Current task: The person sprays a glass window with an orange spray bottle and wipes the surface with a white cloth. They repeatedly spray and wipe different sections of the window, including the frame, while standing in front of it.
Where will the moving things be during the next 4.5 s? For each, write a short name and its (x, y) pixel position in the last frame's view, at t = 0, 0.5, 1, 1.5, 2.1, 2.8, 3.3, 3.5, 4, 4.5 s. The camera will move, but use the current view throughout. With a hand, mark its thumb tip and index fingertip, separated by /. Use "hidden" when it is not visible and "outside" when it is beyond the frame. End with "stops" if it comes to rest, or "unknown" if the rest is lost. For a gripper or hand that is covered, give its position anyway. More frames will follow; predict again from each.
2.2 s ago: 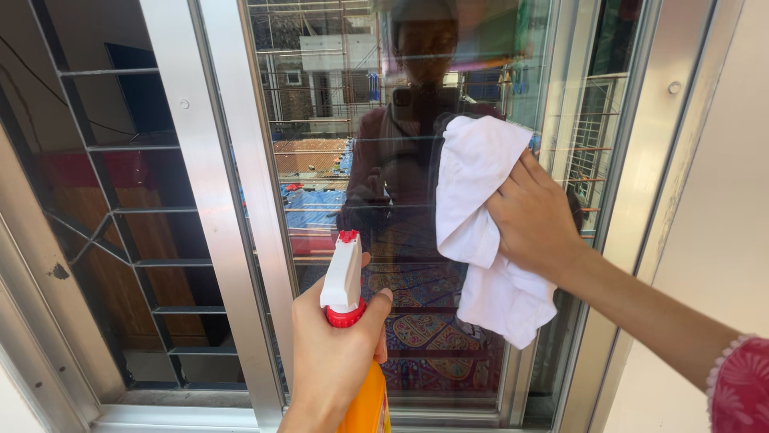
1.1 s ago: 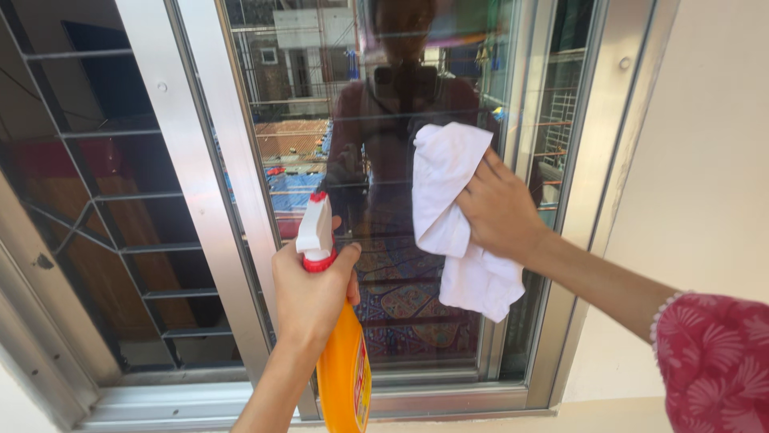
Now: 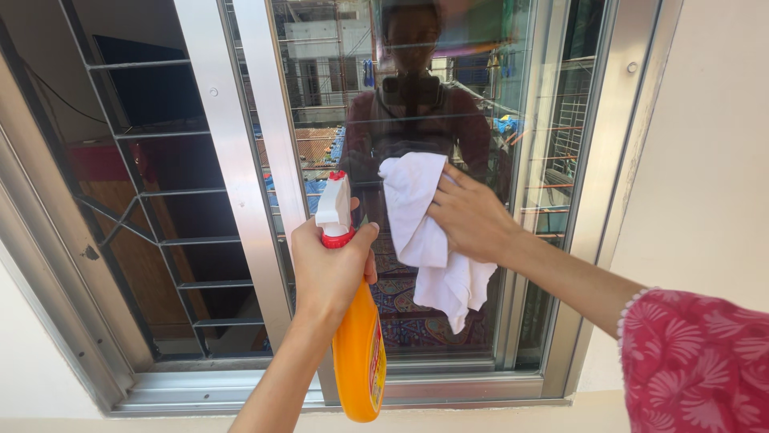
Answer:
orange spray bottle: (356, 307) (345, 303) (350, 294) (351, 290) (350, 291) (339, 303) (338, 308) (340, 305) (347, 298) (356, 297)
white cloth: (430, 238) (452, 211) (467, 211) (391, 223) (423, 216) (363, 214) (381, 282) (389, 242) (408, 288) (435, 232)
left hand: (372, 228)/(357, 204) (362, 224)/(348, 202) (365, 220)/(354, 196) (367, 218)/(354, 194) (365, 220)/(352, 199) (350, 233)/(334, 213) (350, 239)/(335, 215) (349, 236)/(337, 215) (359, 233)/(348, 212) (368, 231)/(355, 209)
right hand: (436, 225)/(414, 193) (447, 207)/(436, 164) (459, 201)/(457, 157) (392, 211)/(371, 181) (420, 214)/(415, 170) (365, 204)/(349, 175) (387, 268)/(370, 257) (392, 228)/(371, 203) (413, 280)/(392, 262) (436, 223)/(420, 193)

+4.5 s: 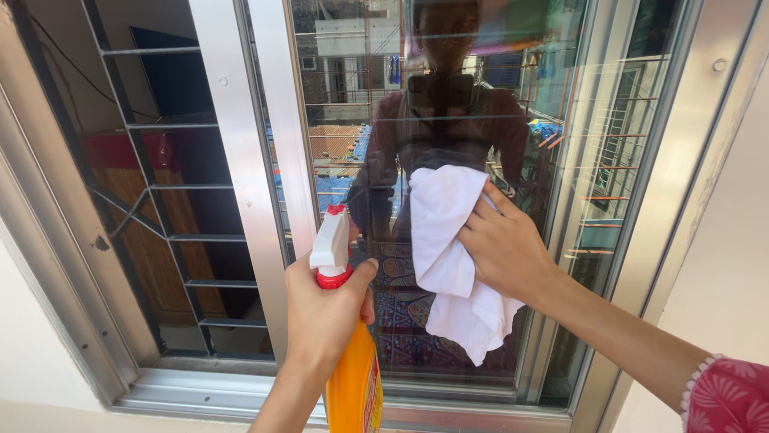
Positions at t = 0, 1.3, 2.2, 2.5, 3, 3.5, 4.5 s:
orange spray bottle: (353, 345) (364, 363) (360, 348) (362, 346) (358, 346) (359, 347) (404, 345)
white cloth: (457, 260) (480, 292) (413, 239) (550, 222) (438, 205) (498, 213) (444, 256)
left hand: (373, 262)/(360, 231) (390, 269)/(372, 238) (383, 260)/(369, 227) (384, 255)/(369, 224) (383, 257)/(369, 234) (382, 256)/(366, 223) (430, 255)/(410, 228)
right hand: (459, 249)/(441, 211) (491, 277)/(468, 248) (426, 225)/(407, 186) (526, 217)/(549, 163) (426, 195)/(428, 141) (495, 200)/(501, 150) (450, 243)/(433, 206)

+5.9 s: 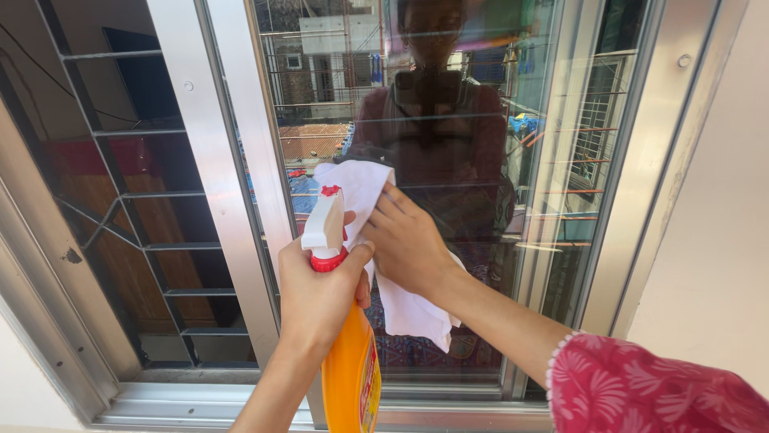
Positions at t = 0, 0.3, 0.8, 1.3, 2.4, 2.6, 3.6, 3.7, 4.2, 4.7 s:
orange spray bottle: (351, 327) (357, 327) (367, 321) (338, 321) (320, 308) (306, 314) (363, 319) (403, 317) (549, 289) (571, 294)
white cloth: (382, 250) (467, 254) (558, 251) (416, 260) (523, 266) (444, 250) (516, 235) (548, 244) (659, 267) (638, 275)
left hand: (367, 247)/(358, 220) (376, 244)/(364, 217) (385, 236)/(372, 212) (357, 234)/(346, 208) (337, 222)/(326, 198) (322, 225)/(311, 200) (385, 237)/(373, 208) (429, 233)/(414, 202) (595, 209)/(587, 187) (634, 203)/(607, 181)
right hand: (375, 241)/(354, 211) (469, 242)/(453, 200) (533, 245)/(556, 192) (402, 255)/(390, 211) (493, 260)/(520, 204) (427, 243)/(436, 188) (508, 227)/(519, 174) (547, 234)/(549, 182) (651, 268)/(639, 226) (629, 278)/(614, 229)

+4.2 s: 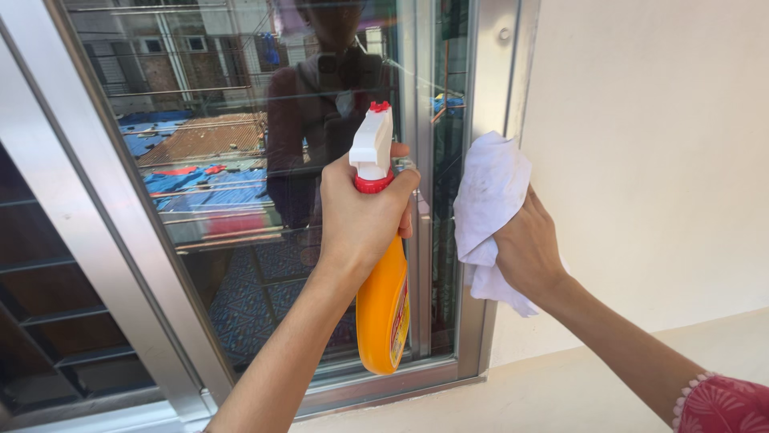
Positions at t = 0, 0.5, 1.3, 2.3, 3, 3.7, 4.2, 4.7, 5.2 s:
orange spray bottle: (383, 253) (397, 254) (313, 268) (299, 277) (309, 279) (317, 277) (325, 275) stops
white cloth: (490, 219) (476, 228) (414, 263) (420, 205) (407, 259) (394, 231) (429, 204) (410, 240) (428, 230)
left hand: (412, 175)/(407, 155) (434, 166)/(420, 149) (342, 172)/(329, 148) (328, 184)/(316, 158) (336, 189)/(328, 165) (343, 193)/(333, 172) (352, 188)/(342, 166) stops
right hand: (486, 220)/(474, 185) (471, 232)/(456, 190) (414, 250)/(392, 224) (419, 196)/(399, 151) (409, 253)/(387, 231) (392, 229)/(372, 194) (428, 190)/(406, 157) (407, 238)/(385, 198) (433, 218)/(413, 185)

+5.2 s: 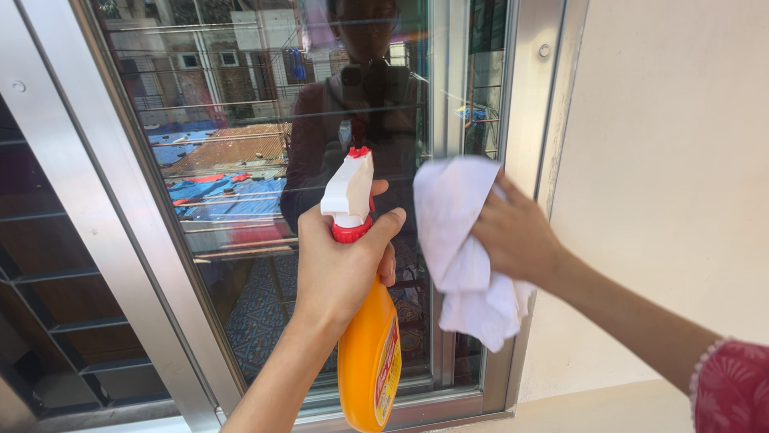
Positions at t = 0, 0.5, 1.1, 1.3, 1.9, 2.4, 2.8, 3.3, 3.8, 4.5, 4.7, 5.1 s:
orange spray bottle: (369, 302) (368, 301) (369, 302) (367, 301) (344, 308) (325, 311) (301, 320) (289, 320) (287, 317) (272, 327) (248, 336) (222, 345)
white cloth: (465, 250) (443, 228) (470, 211) (464, 179) (444, 301) (418, 221) (427, 292) (387, 231) (413, 252) (384, 324) (378, 274) (341, 246)
left hand: (401, 213)/(390, 187) (398, 215)/(386, 193) (399, 217)/(389, 191) (397, 216)/(387, 190) (371, 222)/(361, 199) (352, 224)/(344, 202) (327, 235)/(322, 208) (313, 235)/(308, 209) (313, 235)/(308, 209) (298, 241)/(296, 217) (276, 247)/(274, 219) (247, 252)/(246, 226)
right hand: (470, 239)/(450, 204) (431, 226)/(417, 183) (459, 202)/(451, 154) (441, 178)/(443, 118) (445, 292)/(423, 265) (408, 221)/(397, 170) (427, 284)/(408, 261) (377, 230)/(367, 181) (409, 241)/(394, 208) (389, 313)/(373, 300) (382, 264)/(361, 231) (332, 238)/(317, 192)

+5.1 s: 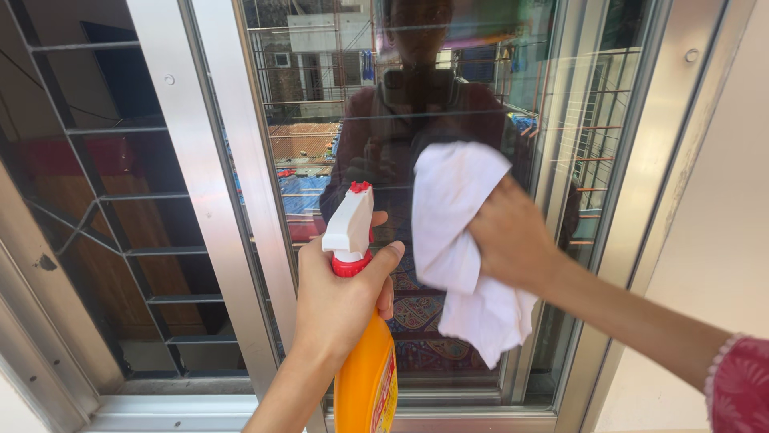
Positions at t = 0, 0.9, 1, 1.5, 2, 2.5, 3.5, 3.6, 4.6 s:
orange spray bottle: (367, 336) (322, 338) (316, 338) (311, 336) (316, 328) (298, 334) (295, 320) (294, 318) (311, 319)
white cloth: (464, 250) (435, 226) (419, 293) (422, 222) (409, 310) (396, 194) (362, 306) (367, 329) (351, 318)
left hand: (398, 246)/(388, 219) (355, 249)/(348, 217) (350, 248)/(342, 221) (343, 246)/(336, 220) (349, 243)/(342, 218) (326, 252)/(320, 225) (310, 240)/(303, 215) (311, 238)/(304, 215) (326, 256)/(317, 237)
right hand: (454, 241)/(443, 193) (427, 215)/(414, 170) (426, 277)/(400, 245) (437, 207)/(411, 173) (407, 308)/(390, 290) (400, 179)/(376, 147) (362, 308)/(351, 292) (368, 330)/(360, 317) (354, 320)/(342, 307)

